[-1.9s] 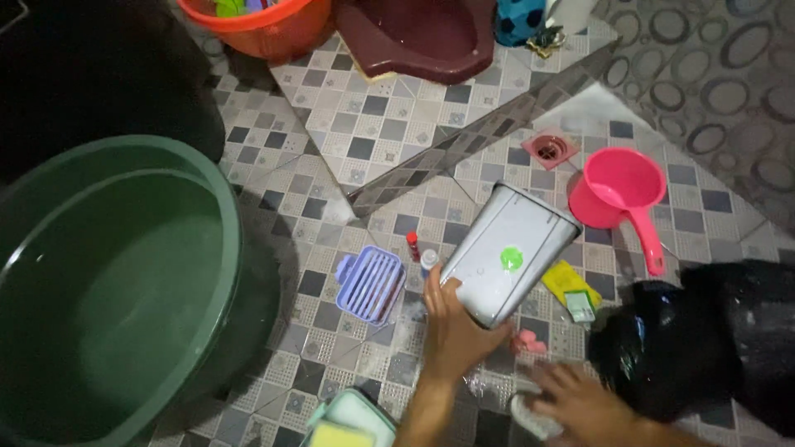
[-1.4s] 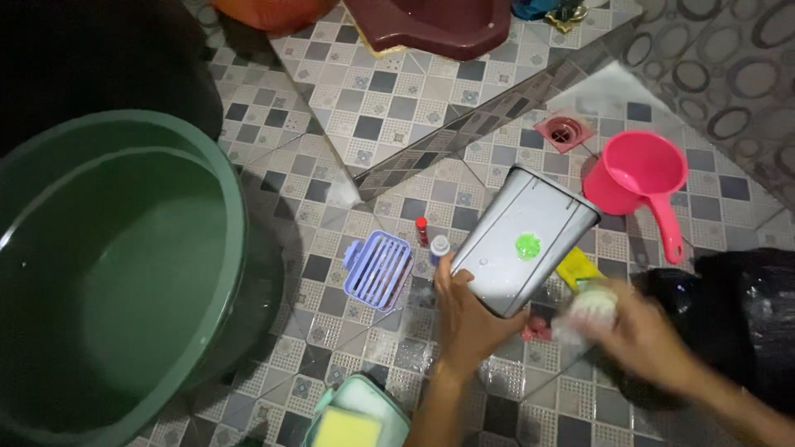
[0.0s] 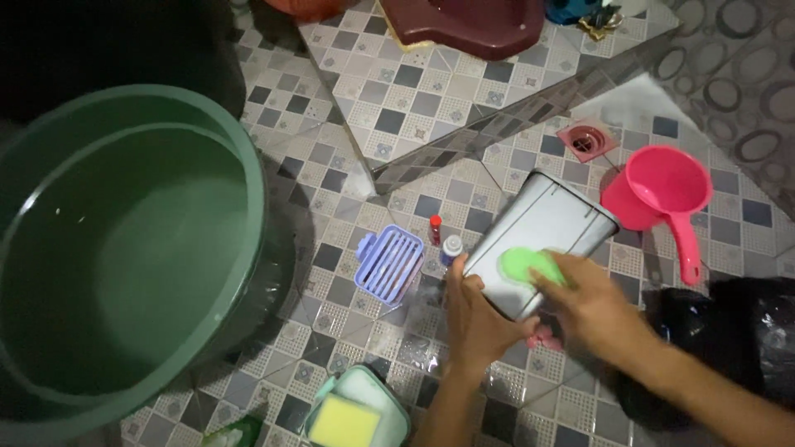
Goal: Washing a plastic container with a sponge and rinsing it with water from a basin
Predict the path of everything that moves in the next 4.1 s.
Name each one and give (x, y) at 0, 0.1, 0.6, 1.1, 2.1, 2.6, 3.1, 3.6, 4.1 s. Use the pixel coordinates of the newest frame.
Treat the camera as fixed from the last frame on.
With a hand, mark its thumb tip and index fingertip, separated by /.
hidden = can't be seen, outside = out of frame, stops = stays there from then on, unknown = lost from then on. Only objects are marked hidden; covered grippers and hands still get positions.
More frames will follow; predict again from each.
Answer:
green scrub brush: (532, 267) (570, 224) (517, 270) (530, 244) (581, 204) (589, 218) (508, 217) (559, 192) (472, 249)
left hand: (536, 317)/(480, 279) (536, 318)/(481, 281) (539, 321)/(476, 273) (537, 325)/(483, 276) (539, 322)/(482, 282) (533, 315)/(480, 280) (536, 320)/(478, 278) (537, 318)/(481, 277) (545, 326)/(500, 275)
right hand: (550, 313)/(530, 269) (573, 257)/(562, 230) (532, 312)/(514, 277) (535, 275)/(534, 249) (588, 241)/(582, 207) (598, 257)/(588, 219) (520, 237)/(513, 216) (561, 227)/(558, 194) (490, 260)/(486, 244)

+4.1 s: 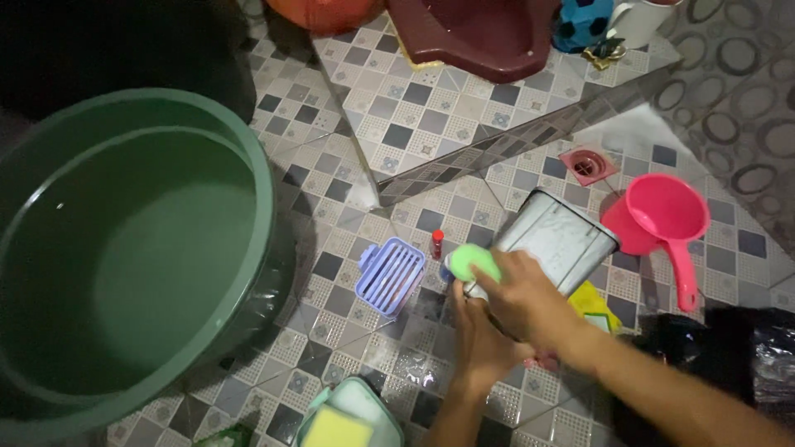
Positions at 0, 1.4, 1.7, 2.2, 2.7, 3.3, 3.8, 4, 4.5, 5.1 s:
grey rectangular plastic container: (547, 251) (547, 250) (544, 250) (534, 253) (539, 250) (537, 251) (539, 256) (536, 255) (533, 260) (530, 262)
green scrub brush: (477, 264) (484, 288) (472, 293) (479, 242) (473, 309) (503, 294) (525, 283) (518, 319) (545, 289) (560, 236)
left hand: (546, 345)/(503, 292) (540, 332)/(485, 273) (530, 340)/(496, 278) (531, 330)/(458, 274) (534, 322)/(466, 262) (528, 331)/(505, 285) (530, 321)/(473, 277) (526, 326)/(463, 279) (523, 328)/(460, 275) (529, 333)/(462, 276)
right hand: (495, 276)/(491, 260) (506, 301)/(483, 282) (502, 313)/(472, 291) (489, 271)/(468, 257) (500, 311)/(471, 292) (532, 304)/(510, 282) (551, 297)/(527, 285) (556, 332)/(517, 318) (564, 317)/(548, 293) (567, 265)/(563, 238)

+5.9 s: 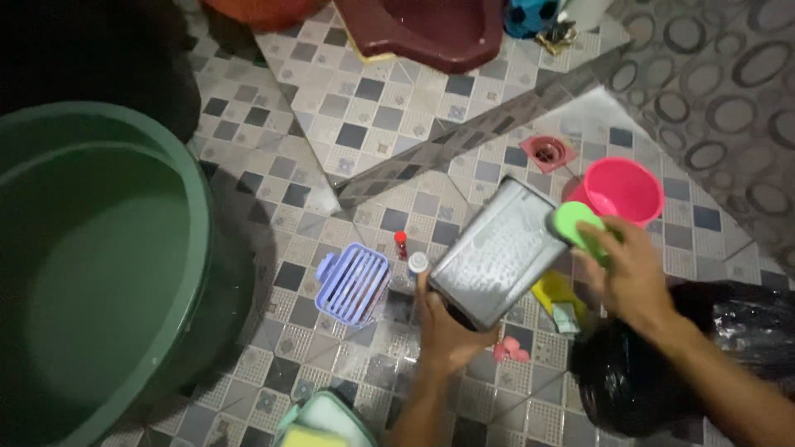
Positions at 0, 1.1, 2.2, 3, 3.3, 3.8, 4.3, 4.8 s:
grey rectangular plastic container: (498, 255) (510, 259) (505, 273) (510, 264) (511, 273) (509, 280) (507, 277) (506, 265)
green scrub brush: (581, 228) (572, 232) (532, 226) (462, 255) (479, 248) (499, 222) (518, 203) (527, 265)
left hand: (500, 326)/(427, 271) (533, 324)/(483, 249) (531, 325)/(483, 265) (524, 321)/(487, 261) (530, 328)/(474, 265) (530, 327)/(467, 285) (529, 327)/(469, 289) (531, 323)/(472, 282)
right hand: (582, 265)/(587, 235) (570, 249)/(572, 218) (507, 267)/(521, 233) (450, 277)/(465, 245) (461, 272)/(473, 236) (475, 248)/(491, 216) (488, 220)/(515, 190) (501, 299)/(514, 268)

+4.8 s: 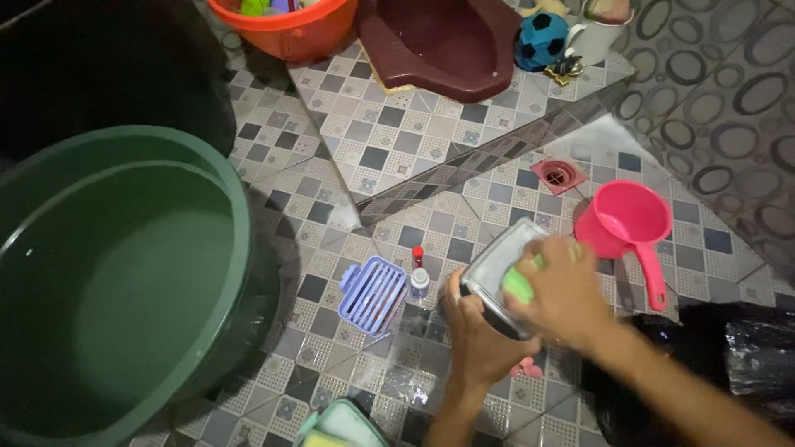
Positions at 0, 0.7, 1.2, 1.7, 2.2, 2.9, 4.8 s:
grey rectangular plastic container: (512, 276) (517, 284) (521, 284) (525, 288) (521, 280) (526, 282) (514, 295)
green scrub brush: (532, 276) (557, 290) (540, 331) (560, 247) (559, 278) (581, 235) (521, 274)
pink water dipper: (625, 221) (625, 221) (625, 221) (625, 221) (625, 221) (625, 221) (407, 96)
left hand: (539, 332)/(479, 292) (543, 331)/(485, 286) (544, 346)/(478, 295) (546, 343)/(486, 294) (547, 332)/(486, 293) (545, 329)/(487, 292) (502, 337)/(453, 305)
right hand: (508, 308)/(520, 278) (536, 312)/(553, 281) (526, 339)/(536, 309) (537, 265)/(555, 238) (533, 299)/(547, 264) (561, 253)/(586, 227) (406, 155)/(415, 134)

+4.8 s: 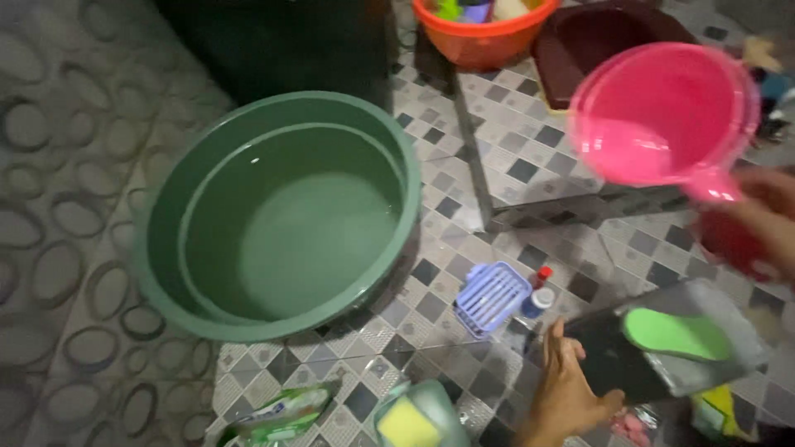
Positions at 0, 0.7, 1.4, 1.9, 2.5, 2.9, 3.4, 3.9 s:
grey rectangular plastic container: (652, 348) (657, 338) (657, 338) (657, 338) (657, 338) (657, 338) (657, 338) (682, 351)
pink water dipper: (665, 118) (329, 204) (773, 166) outside (496, 88) (335, 218) (701, 128) outside
left hand: (615, 388)/(568, 336) (550, 350)/(520, 334) (546, 365)/(519, 346) (531, 372)/(515, 356) (565, 369)/(544, 357) unknown
right hand: (608, 173)/(614, 157) (404, 198)/(416, 220) outside outside (540, 179)/(550, 173) (352, 223)/(371, 223) outside outside

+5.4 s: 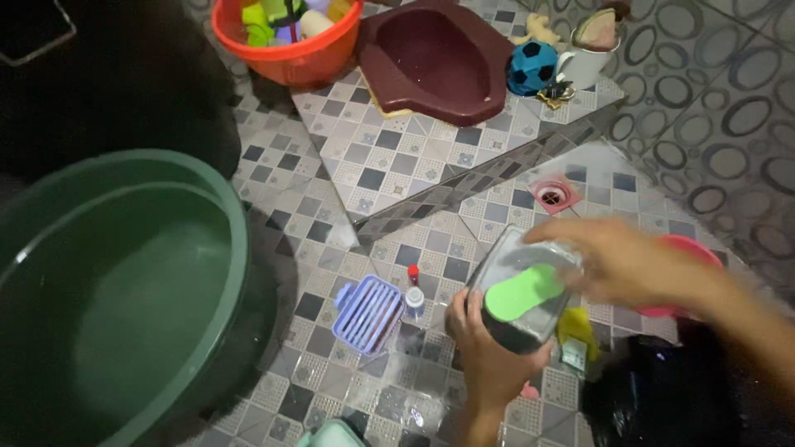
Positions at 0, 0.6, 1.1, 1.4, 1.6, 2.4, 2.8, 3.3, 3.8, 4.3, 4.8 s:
grey rectangular plastic container: (519, 292) (517, 278) (516, 294) (507, 295) (514, 295) (522, 279) (513, 276) (516, 284) (524, 284) (521, 282) (525, 288)
green scrub brush: (524, 292) (494, 274) (515, 222) (488, 246) (490, 269) (516, 323) (541, 314) (566, 268) (566, 327) (559, 316) (577, 253)
left hand: (547, 343)/(474, 292) (549, 341)/(469, 286) (552, 337)/(465, 287) (551, 337)/(465, 289) (553, 339)/(464, 290) (513, 315)/(475, 292) (530, 321)/(464, 289) (559, 335)/(495, 294) (562, 344)/(504, 286) (562, 337)/(504, 283) (563, 334)/(513, 295)
right hand: (556, 282)/(527, 243) (505, 288)/(497, 258) (505, 258)/(497, 236) (494, 278)/(480, 254) (497, 291)/(480, 266) (511, 349)/(495, 314) (537, 331)/(527, 300) (564, 309)/(561, 278) (589, 347)/(557, 321) (587, 331)/(550, 307) (566, 288)/(557, 261)

